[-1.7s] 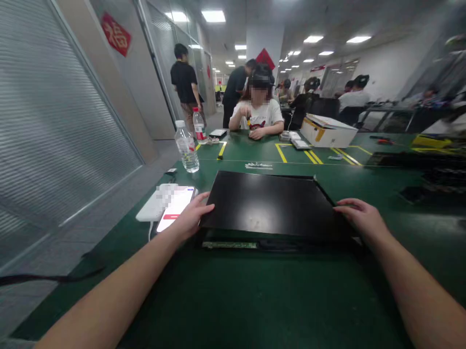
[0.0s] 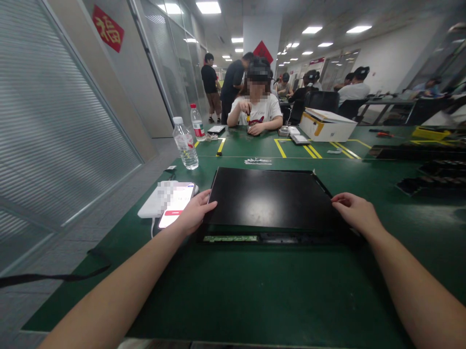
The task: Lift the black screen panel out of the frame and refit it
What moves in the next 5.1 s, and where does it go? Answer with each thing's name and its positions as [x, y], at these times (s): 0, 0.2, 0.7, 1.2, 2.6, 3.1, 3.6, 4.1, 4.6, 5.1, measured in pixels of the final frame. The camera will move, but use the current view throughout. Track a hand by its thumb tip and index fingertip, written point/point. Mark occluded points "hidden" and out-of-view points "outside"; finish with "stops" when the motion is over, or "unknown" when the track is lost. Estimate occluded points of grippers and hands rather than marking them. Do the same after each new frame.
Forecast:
left hand: [221, 204]/[218, 191] [221, 204]/[218, 191] [221, 204]/[219, 190] [220, 204]/[217, 191] [216, 207]/[216, 197] [216, 208]/[215, 198] [217, 209]/[216, 200] [219, 215]/[219, 198] [217, 231]/[222, 213] [218, 231]/[225, 218]

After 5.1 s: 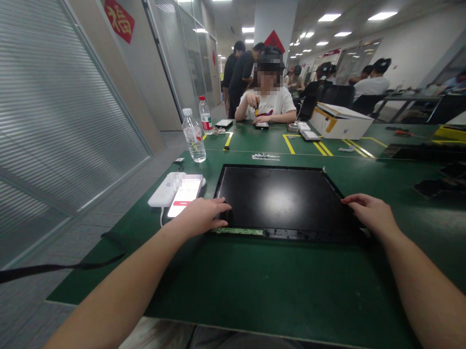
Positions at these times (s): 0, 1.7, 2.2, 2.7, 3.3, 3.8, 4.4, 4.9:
left hand: [224, 223]/[232, 211] [214, 203]/[225, 201] [215, 203]/[226, 202] [214, 202]/[222, 188] [214, 203]/[217, 204] [214, 199]/[219, 200] [218, 193]/[217, 189] [223, 195]/[217, 184]

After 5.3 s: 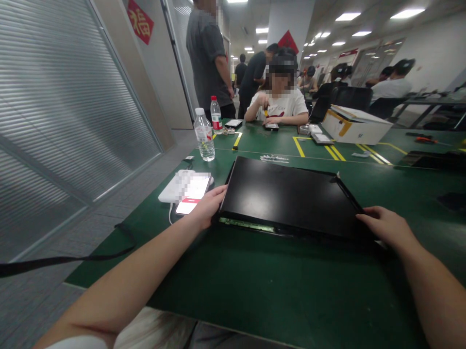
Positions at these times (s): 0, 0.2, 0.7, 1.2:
left hand: [234, 190]/[236, 186] [232, 198]/[238, 188] [236, 197]/[232, 197] [235, 199]/[229, 196]

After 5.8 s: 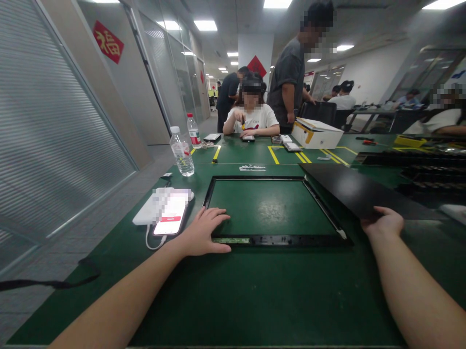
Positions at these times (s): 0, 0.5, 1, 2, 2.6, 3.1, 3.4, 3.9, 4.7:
black screen panel: [366, 191] [365, 191] [365, 191] [366, 187] [341, 181] [305, 187] [298, 189] [274, 196] [256, 196]
left hand: [231, 250]/[232, 220] [231, 250]/[232, 220] [231, 250]/[232, 222] [230, 250]/[231, 223] [228, 236]/[228, 210] [206, 197]/[210, 193] [204, 199]/[213, 191] [201, 199]/[208, 182] [196, 198]/[205, 178]

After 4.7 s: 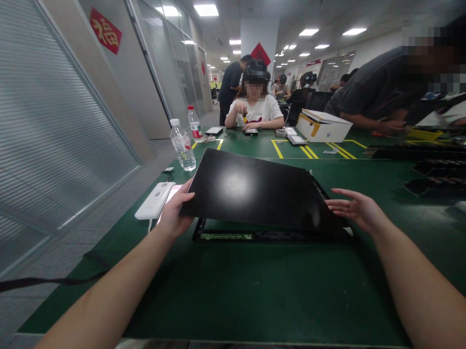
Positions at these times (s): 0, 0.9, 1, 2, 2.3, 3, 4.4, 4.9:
black screen panel: [259, 191] [267, 196] stops
left hand: [197, 193]/[206, 172] [211, 201]/[215, 181] [212, 201]/[215, 182] [214, 202]/[214, 188] [214, 201]/[216, 188] [215, 204]/[216, 189] [215, 206]/[215, 192] [215, 206]/[214, 193]
right hand: [338, 193]/[331, 190] [338, 193]/[336, 192] [337, 193]/[335, 192] [331, 197]/[329, 196] [329, 198]/[329, 198] [327, 200]/[327, 199] [329, 201]/[327, 201] [333, 205]/[327, 203]

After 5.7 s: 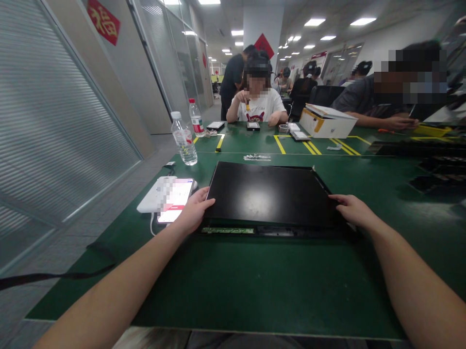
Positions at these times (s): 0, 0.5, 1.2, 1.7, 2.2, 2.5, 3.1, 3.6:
left hand: [217, 200]/[216, 188] [216, 198]/[216, 186] [213, 205]/[214, 195] [214, 206]/[214, 196] [215, 206]/[215, 196] [216, 206]/[215, 197] [218, 215]/[218, 203] [217, 225]/[224, 208]

